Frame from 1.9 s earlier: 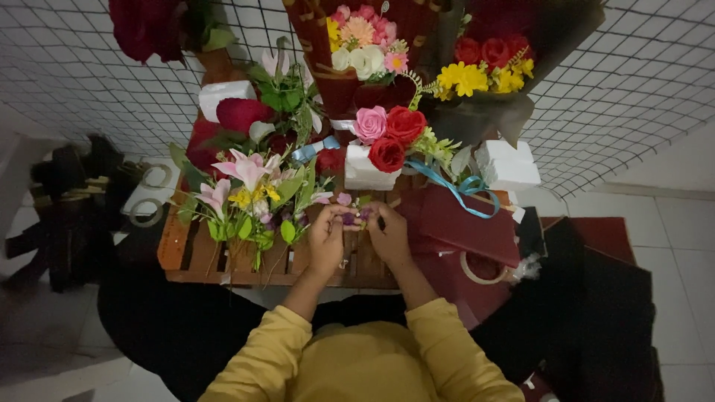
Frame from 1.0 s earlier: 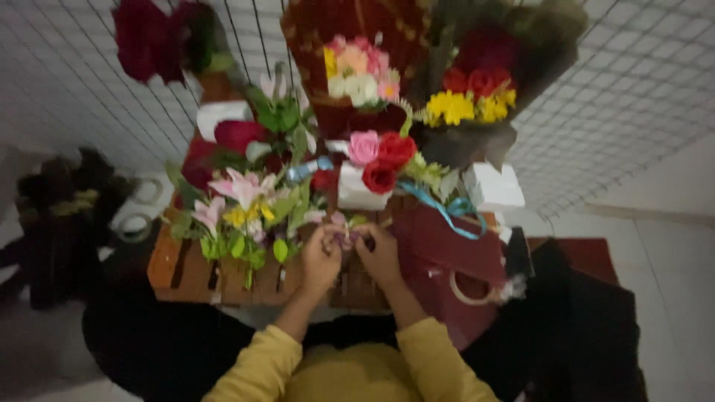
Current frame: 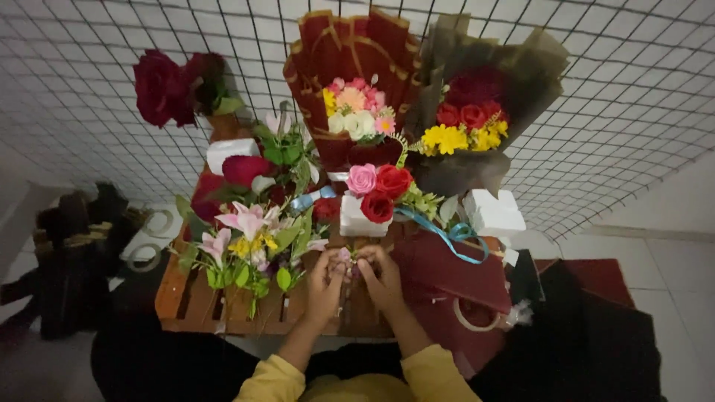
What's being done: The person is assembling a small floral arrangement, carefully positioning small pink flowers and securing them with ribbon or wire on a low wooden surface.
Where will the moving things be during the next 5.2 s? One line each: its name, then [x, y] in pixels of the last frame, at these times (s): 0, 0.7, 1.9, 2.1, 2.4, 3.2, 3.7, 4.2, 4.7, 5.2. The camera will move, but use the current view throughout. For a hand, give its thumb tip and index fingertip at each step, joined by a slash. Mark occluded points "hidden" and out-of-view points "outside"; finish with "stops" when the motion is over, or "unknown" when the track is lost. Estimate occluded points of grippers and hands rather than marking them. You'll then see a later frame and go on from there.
left hand: [339, 264]/[342, 251] [342, 263]/[350, 260] [348, 262]/[352, 264] [349, 264]/[348, 264] [347, 263]/[349, 264] [347, 263]/[349, 265] [351, 267]/[347, 264] [348, 267]/[348, 268] [352, 268]/[349, 269] [356, 272]/[351, 270]
right hand: [362, 259]/[357, 254] [356, 261]/[356, 262] [358, 262]/[361, 271] [359, 261]/[360, 270] [348, 270]/[357, 268] [357, 261]/[362, 274] [353, 264]/[358, 273] [351, 267]/[356, 275] [357, 269]/[357, 274] [359, 269]/[362, 271]

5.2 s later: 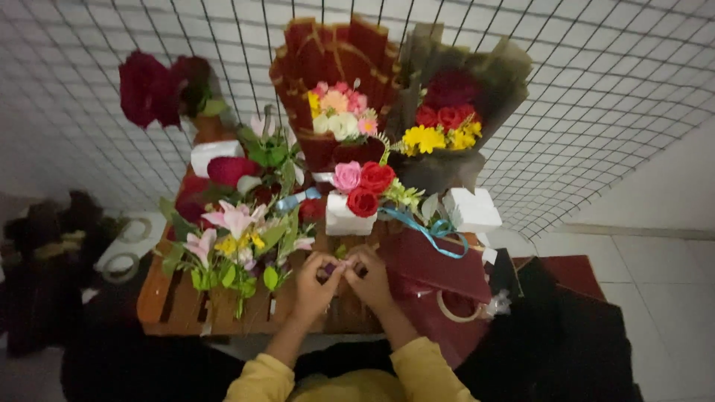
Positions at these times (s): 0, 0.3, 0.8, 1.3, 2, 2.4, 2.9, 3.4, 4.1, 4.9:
left hand: [343, 267]/[338, 265] [350, 273]/[339, 264] [341, 267]/[337, 266] [336, 262]/[338, 268] [339, 262]/[339, 266] [334, 258]/[335, 267] [332, 259]/[332, 264] [333, 258]/[333, 265] [330, 257]/[335, 265] [343, 265]/[332, 264]

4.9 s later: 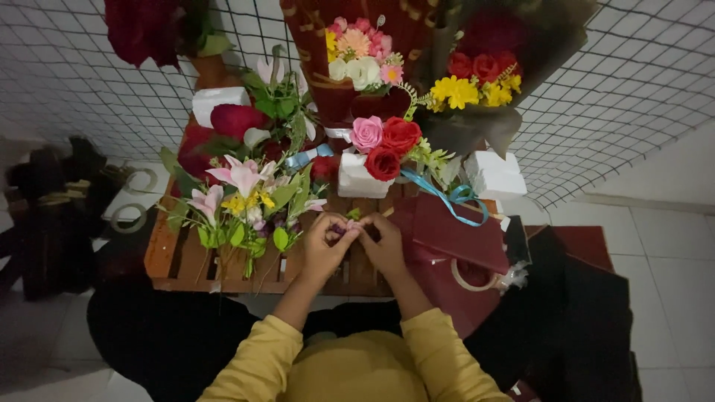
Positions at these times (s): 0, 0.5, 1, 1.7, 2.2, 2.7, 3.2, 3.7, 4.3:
small pink and purple flower sprig: [350, 224] [351, 226] [352, 226] [343, 224] [342, 221] [343, 217] [351, 224] [334, 212] [335, 185]
left hand: [356, 230]/[344, 228] [350, 225]/[346, 233] [341, 219]/[345, 228] [328, 217]/[334, 221] [336, 232]/[337, 216] [333, 220]/[332, 207] [342, 230]/[345, 219] [317, 211]/[327, 195] [339, 210]/[342, 226]
right hand: [355, 228]/[358, 225] [360, 220]/[358, 227] [361, 221]/[359, 228] [352, 230]/[351, 225] [363, 221]/[356, 221] [356, 234]/[347, 212] [361, 250]/[355, 236] [338, 237]/[340, 233] [342, 226]/[338, 226]

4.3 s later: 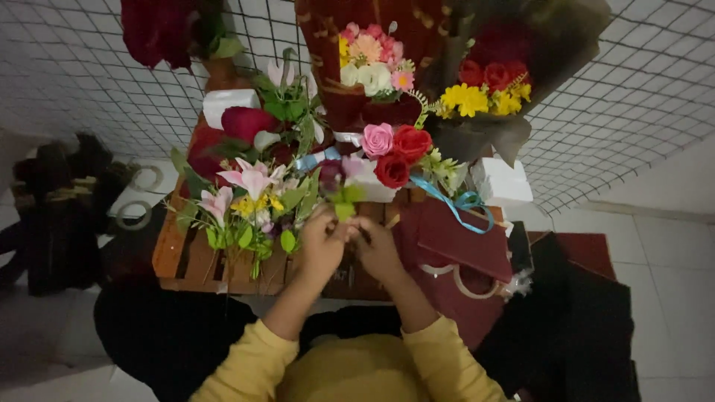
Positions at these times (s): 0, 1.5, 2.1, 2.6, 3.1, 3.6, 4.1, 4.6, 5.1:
small pink and purple flower sprig: [343, 188] [357, 169] [363, 171] [348, 152] [338, 159] [339, 167] [338, 166] [337, 150] [338, 164]
left hand: [347, 213]/[350, 229] [364, 175]/[363, 170] [359, 168]/[367, 162] [354, 165]/[354, 167] [346, 173]/[349, 182] [345, 175]/[344, 173] [342, 173]/[345, 177] [341, 168]/[344, 185] [345, 171]/[347, 179]
right hand: [348, 228]/[345, 228] [373, 189]/[407, 163] [377, 188]/[403, 166] [377, 190]/[400, 167] [379, 192]/[403, 164] [381, 190]/[400, 169] [380, 192]/[398, 173] stops

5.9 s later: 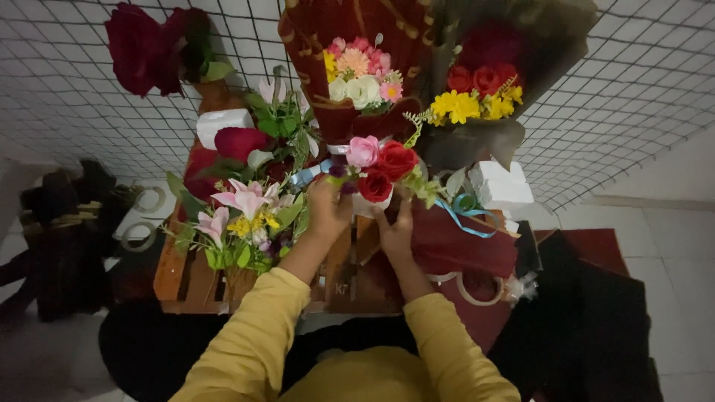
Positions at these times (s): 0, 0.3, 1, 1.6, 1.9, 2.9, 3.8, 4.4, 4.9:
small pink and purple flower sprig: [345, 176] [347, 176] [341, 179] [343, 178] [343, 180] [342, 181] [354, 190] stops
left hand: [348, 185]/[352, 180] [349, 185]/[353, 180] [346, 185]/[348, 190] [353, 182]/[354, 195] [353, 185]/[358, 195] [353, 192]/[351, 192] [352, 202]/[358, 199] [350, 204]/[355, 188] [349, 206]/[355, 191]
right hand: [373, 204]/[395, 183] [373, 205]/[395, 183] [374, 204]/[393, 183] [374, 205]/[397, 183] [375, 206]/[396, 185] [373, 207]/[388, 190] [377, 206]/[385, 178] [377, 207]/[387, 175] [377, 202]/[385, 206]

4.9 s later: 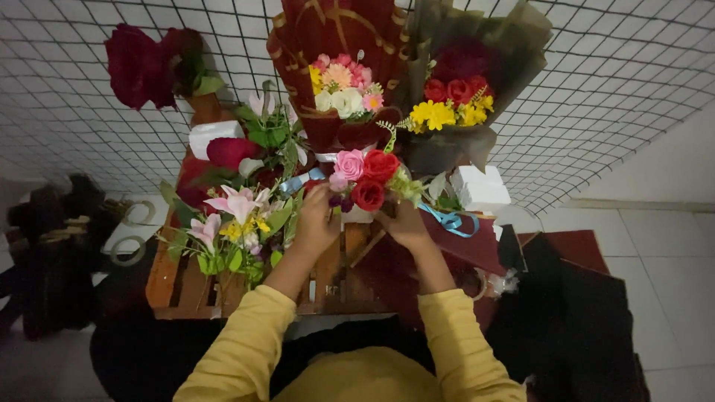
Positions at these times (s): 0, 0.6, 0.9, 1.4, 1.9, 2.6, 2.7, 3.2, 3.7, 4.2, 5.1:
small pink and purple flower sprig: [340, 193] [341, 198] [341, 198] [347, 254] [348, 194] [333, 199] [337, 204] [335, 199] [332, 197] [334, 198] [333, 228]
pink and red roses in white foam block: [366, 183] [367, 183] [370, 186] [371, 227] [372, 174] [362, 185] [365, 189] [364, 184] [365, 187] [363, 184] [367, 212]
left hand: [336, 209]/[341, 194] [314, 206]/[330, 184] [301, 253]/[316, 243] [287, 270]/[292, 251] [347, 200]/[345, 172] [331, 208]/[336, 189] [336, 209]/[336, 193] [332, 207]/[334, 198] [335, 207]/[337, 200] [336, 207]/[338, 198] [338, 217]/[335, 199]
right hand: [362, 205]/[370, 209] [385, 207]/[392, 204] [375, 234]/[374, 227] [338, 236]/[338, 229] [355, 211]/[357, 203] [361, 210]/[358, 195] [360, 209]/[360, 210] [360, 204]/[361, 196] [364, 205]/[362, 194] [355, 208]/[361, 204] [369, 218]/[368, 210]

